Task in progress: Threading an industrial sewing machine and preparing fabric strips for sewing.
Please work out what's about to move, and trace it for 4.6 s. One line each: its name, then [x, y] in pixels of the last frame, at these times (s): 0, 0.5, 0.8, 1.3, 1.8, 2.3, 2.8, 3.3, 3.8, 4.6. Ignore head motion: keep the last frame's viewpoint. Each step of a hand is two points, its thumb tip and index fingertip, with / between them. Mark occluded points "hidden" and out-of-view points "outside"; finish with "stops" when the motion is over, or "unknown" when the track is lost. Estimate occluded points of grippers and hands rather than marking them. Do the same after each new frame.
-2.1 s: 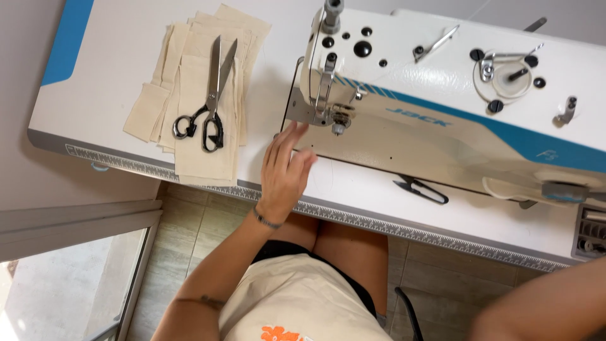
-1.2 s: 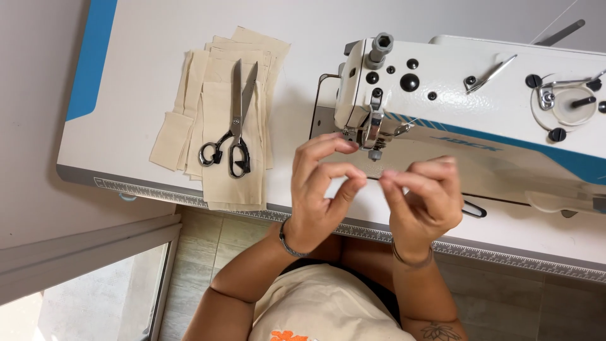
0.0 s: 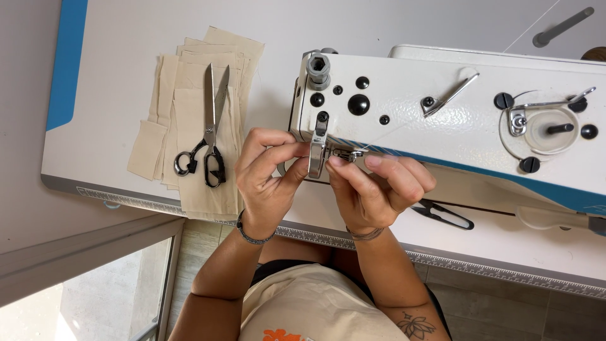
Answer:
white sewing thread: [327, 156] [323, 153] [314, 150] [249, 144] [263, 179] [287, 174] [295, 163] [319, 156] [306, 152] [319, 150]
left hand: [314, 154]/[309, 145] [313, 153]/[309, 145] [308, 149]/[307, 148] [172, 160]/[165, 155] [194, 183]/[199, 181] [241, 163]/[247, 163] [245, 178]/[248, 180] [299, 160]/[293, 153] [297, 152]/[289, 151] [310, 157]/[308, 158]
right hand: [334, 159]/[342, 160] [329, 153]/[334, 153] [328, 151]/[333, 149] [281, 271]/[281, 252] [332, 162]/[337, 170] [322, 180]/[328, 183] [276, 194]/[285, 169] [320, 150]/[311, 154] [300, 150]/[295, 160] [315, 157]/[315, 167]

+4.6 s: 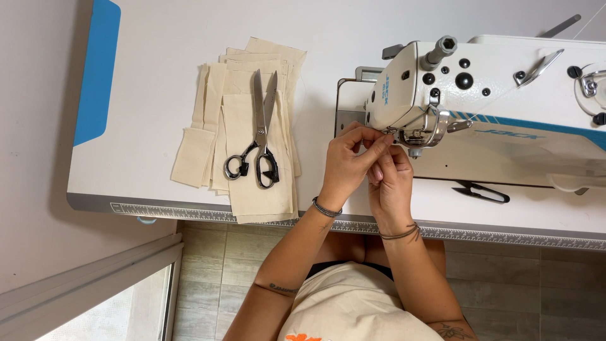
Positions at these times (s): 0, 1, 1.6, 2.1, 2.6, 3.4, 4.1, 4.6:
white sewing thread: [392, 135] [378, 143] [385, 138] [385, 143] [388, 133] [388, 139] [377, 161] [378, 149]
left hand: [393, 140]/[386, 142] [374, 139]/[371, 141] [376, 137]/[373, 142] [384, 137]/[376, 140] [382, 138]/[377, 136] [387, 147]/[380, 141] [388, 150]/[386, 148] [374, 155]/[372, 155]
right hand: [380, 145]/[381, 155] [382, 149]/[379, 145] [398, 120]/[396, 129] [389, 148]/[388, 146] [396, 127]/[397, 134] [397, 133]/[398, 134] [375, 174]/[373, 175] [383, 144]/[384, 137]

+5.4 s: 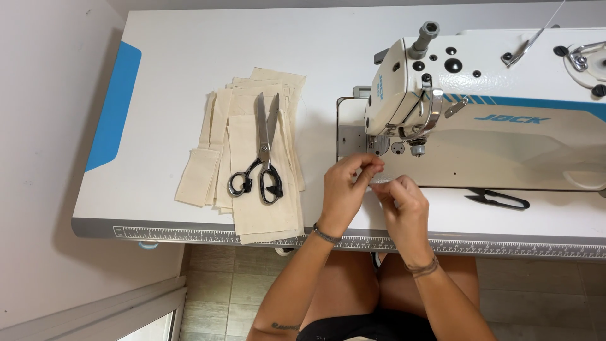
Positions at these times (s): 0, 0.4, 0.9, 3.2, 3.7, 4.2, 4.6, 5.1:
white sewing thread: [377, 177] [370, 218] [373, 162] [383, 183] [385, 184] [382, 184] [387, 197] [388, 200]
left hand: [381, 164]/[383, 163] [369, 210]/[372, 211] [370, 166]/[370, 169] [385, 203]/[384, 201] [386, 201]/[386, 200] [384, 202]/[383, 201] [389, 205]/[388, 202] [389, 205]/[388, 203]
right hand: [381, 188]/[375, 191] [373, 235]/[369, 235] [405, 144]/[406, 141] unknown

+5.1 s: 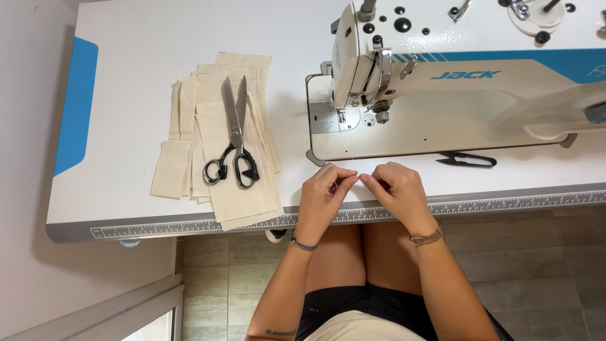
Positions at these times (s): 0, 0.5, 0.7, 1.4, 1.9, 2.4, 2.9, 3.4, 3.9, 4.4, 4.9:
white sewing thread: [357, 172] [358, 175] [358, 177] [329, 203] [363, 177] [363, 149] [377, 157] [372, 152] [352, 146] [342, 141] [342, 140]
left hand: [357, 177]/[356, 175] [357, 182]/[357, 180] [357, 183]/[357, 181] [326, 219]/[329, 215] [343, 185]/[346, 177] [333, 172]/[327, 148] [352, 173]/[352, 149] [358, 159]/[363, 152] [350, 154]/[353, 144] [339, 142]/[339, 149] [339, 144]/[335, 149]
right hand: [363, 174]/[375, 190] [364, 173]/[374, 190] [363, 175]/[373, 189] [336, 207]/[332, 203] [367, 195]/[368, 196] [361, 153]/[366, 140] [377, 155]/[383, 155] [380, 147]/[377, 153] [357, 140]/[358, 146] [391, 192]/[389, 203] [374, 186]/[376, 190]

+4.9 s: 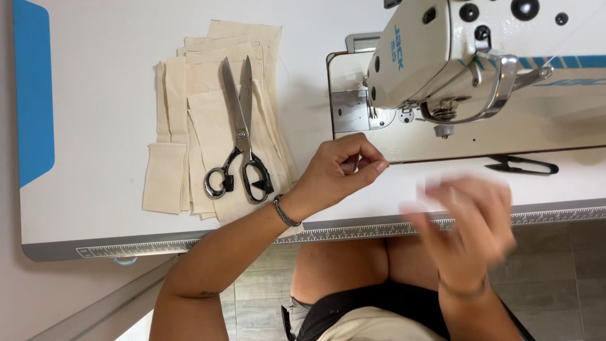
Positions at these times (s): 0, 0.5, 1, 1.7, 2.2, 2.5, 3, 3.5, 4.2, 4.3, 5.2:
white sewing thread: [388, 161] [385, 155] [375, 114] [383, 111] [380, 110] [381, 110] [381, 111] [383, 109] [385, 107] [386, 106] [364, 129]
left hand: [384, 166]/[379, 172] [376, 155]/[376, 150] [350, 116]/[348, 119] [374, 125]/[374, 124] [373, 120]/[371, 122] [375, 120]/[373, 122] [374, 123]/[374, 125] [376, 121]/[374, 123] [380, 114]/[377, 112] [381, 114]/[377, 112] [357, 141]/[350, 128]
right hand: [433, 227]/[431, 226] [393, 153]/[396, 157] [391, 103]/[402, 102] [397, 110]/[390, 107] [391, 107]/[388, 105] [391, 107]/[389, 104] [394, 111]/[387, 110] [394, 109]/[391, 108] [387, 104]/[416, 103] [386, 103]/[414, 104] [460, 152]/[459, 156]

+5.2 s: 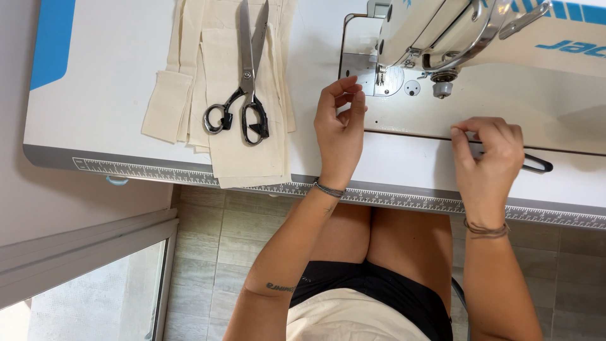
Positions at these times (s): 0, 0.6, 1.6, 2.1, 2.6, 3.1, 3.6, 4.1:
white sewing thread: [367, 83] [384, 76] [408, 201] [382, 131] [377, 73] stops
left hand: [359, 95]/[354, 81] [380, 75]/[376, 88] [407, 203]/[413, 197] [377, 134]/[378, 128] [371, 70]/[372, 69] stops
right hand: [459, 130]/[457, 133] [460, 134]/[459, 135] [409, 212]/[412, 212] [396, 139]/[393, 131] [371, 107]/[376, 79] stops

